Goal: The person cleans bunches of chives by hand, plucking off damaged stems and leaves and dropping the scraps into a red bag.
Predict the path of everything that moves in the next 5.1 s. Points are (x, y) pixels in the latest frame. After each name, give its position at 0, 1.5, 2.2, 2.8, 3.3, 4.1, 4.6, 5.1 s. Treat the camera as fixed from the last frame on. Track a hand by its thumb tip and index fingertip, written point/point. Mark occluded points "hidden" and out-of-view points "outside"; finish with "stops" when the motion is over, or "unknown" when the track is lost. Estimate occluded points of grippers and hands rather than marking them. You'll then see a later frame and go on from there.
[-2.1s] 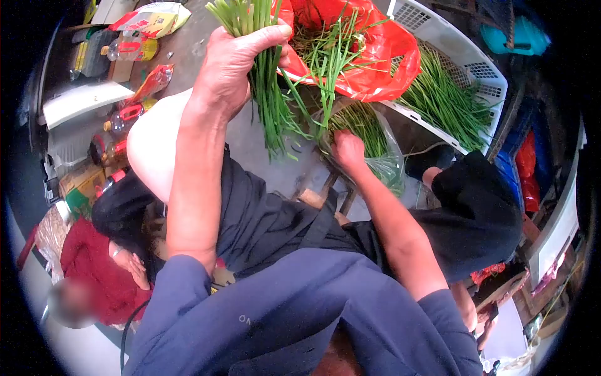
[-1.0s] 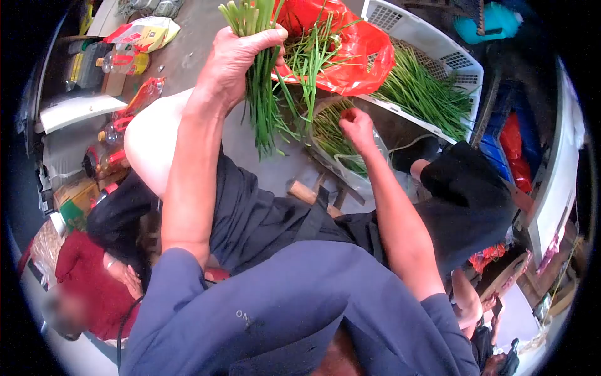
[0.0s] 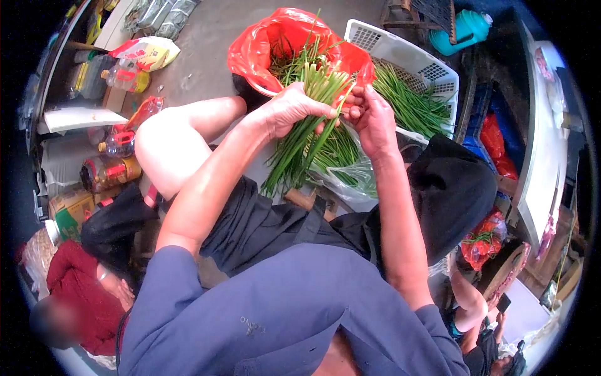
bunch of green chives: (306, 124) (295, 101) (273, 73) (286, 95) (306, 127) (300, 120) (294, 108) (298, 113)
single chive stalk: hidden hidden hidden (338, 137) (328, 135) (315, 135) (310, 124) (311, 130)
left hand: (341, 111)/(348, 97) (319, 83)/(320, 83) (293, 56)/(298, 61) (313, 83)/(310, 81) (338, 121)/(340, 111) (329, 112)/(327, 100) (321, 93)/(318, 85) (324, 99)/(325, 94)
right hand: (367, 88)/(354, 89) (335, 125)/(333, 128) (318, 143)/(323, 141) (339, 123)/(339, 125) (353, 102)/(348, 105) (349, 94)/(342, 99) (336, 69)/(326, 81) (331, 78)/(323, 91)

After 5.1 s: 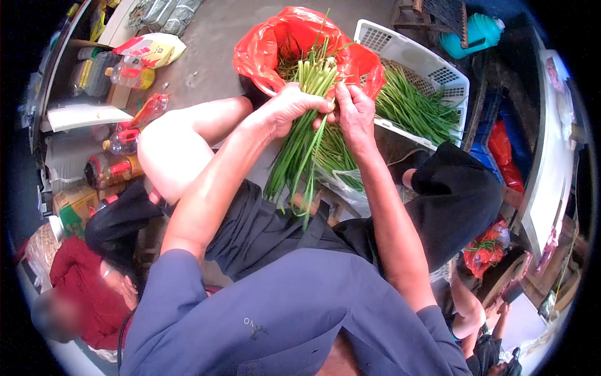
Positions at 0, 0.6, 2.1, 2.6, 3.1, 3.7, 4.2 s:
bunch of green chives: (304, 120) (303, 121) (348, 116) (431, 90) (415, 105) stops
left hand: (332, 106)/(333, 100) (326, 105)/(329, 104) (341, 76)/(345, 79) (344, 83)/(344, 80) (339, 86)/(344, 85) (303, 65)/(313, 62) (300, 61)/(306, 58)
right hand: (340, 84)/(331, 96) (361, 80)/(352, 88) (343, 135)/(335, 127) (428, 93)/(427, 85) (411, 103)/(412, 106) (338, 161)/(340, 160) (328, 131)/(332, 129)

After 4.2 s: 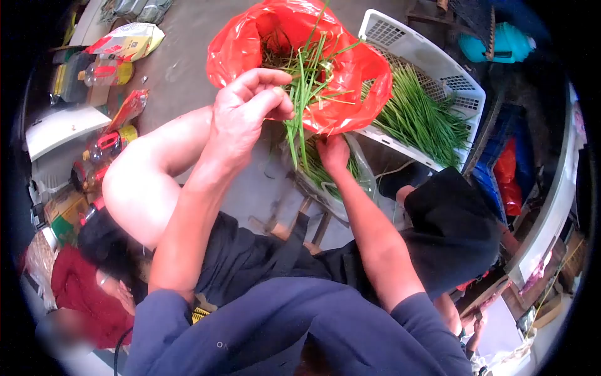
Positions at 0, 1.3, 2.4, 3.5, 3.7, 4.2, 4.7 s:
single chive stalk: hidden (322, 189) (309, 180) (275, 146) (268, 131) (257, 129) (271, 183)
left hand: (278, 89)/(289, 81) (339, 180)/(335, 176) (331, 168)/(328, 170) (316, 119)/(309, 124) (305, 112)/(302, 115) (288, 96)/(288, 97) (333, 170)/(335, 162)
right hand: (319, 139)/(324, 137) (363, 155)/(352, 152) (383, 139)/(364, 139) (338, 148)/(341, 147) (332, 145)/(337, 144) (337, 147)/(342, 140) (352, 162)/(353, 163)

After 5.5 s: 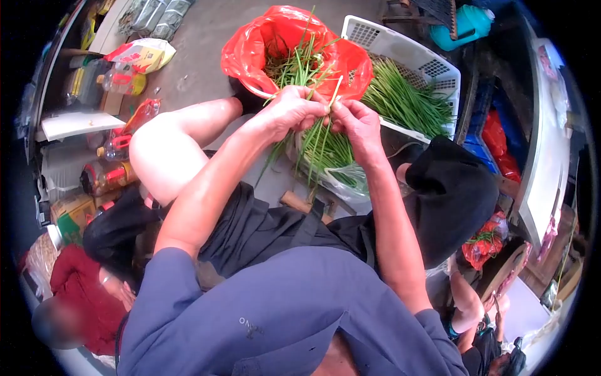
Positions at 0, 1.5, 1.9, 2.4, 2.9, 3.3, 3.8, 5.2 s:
single chive stalk: (321, 128) (309, 116) (308, 123) stops
left hand: (329, 109)/(326, 109) (315, 90)/(317, 92) (321, 95)/(320, 99) (319, 93)/(323, 102) (319, 91)/(322, 97) (320, 92)/(321, 99) (318, 92)/(320, 99) (316, 96)/(317, 102)
right hand: (336, 103)/(330, 108) (332, 72)/(325, 80) (325, 82)/(319, 90) (329, 82)/(321, 92) (324, 83)/(318, 90) (325, 85)/(318, 91) (325, 84)/(317, 91) (321, 87)/(315, 94)

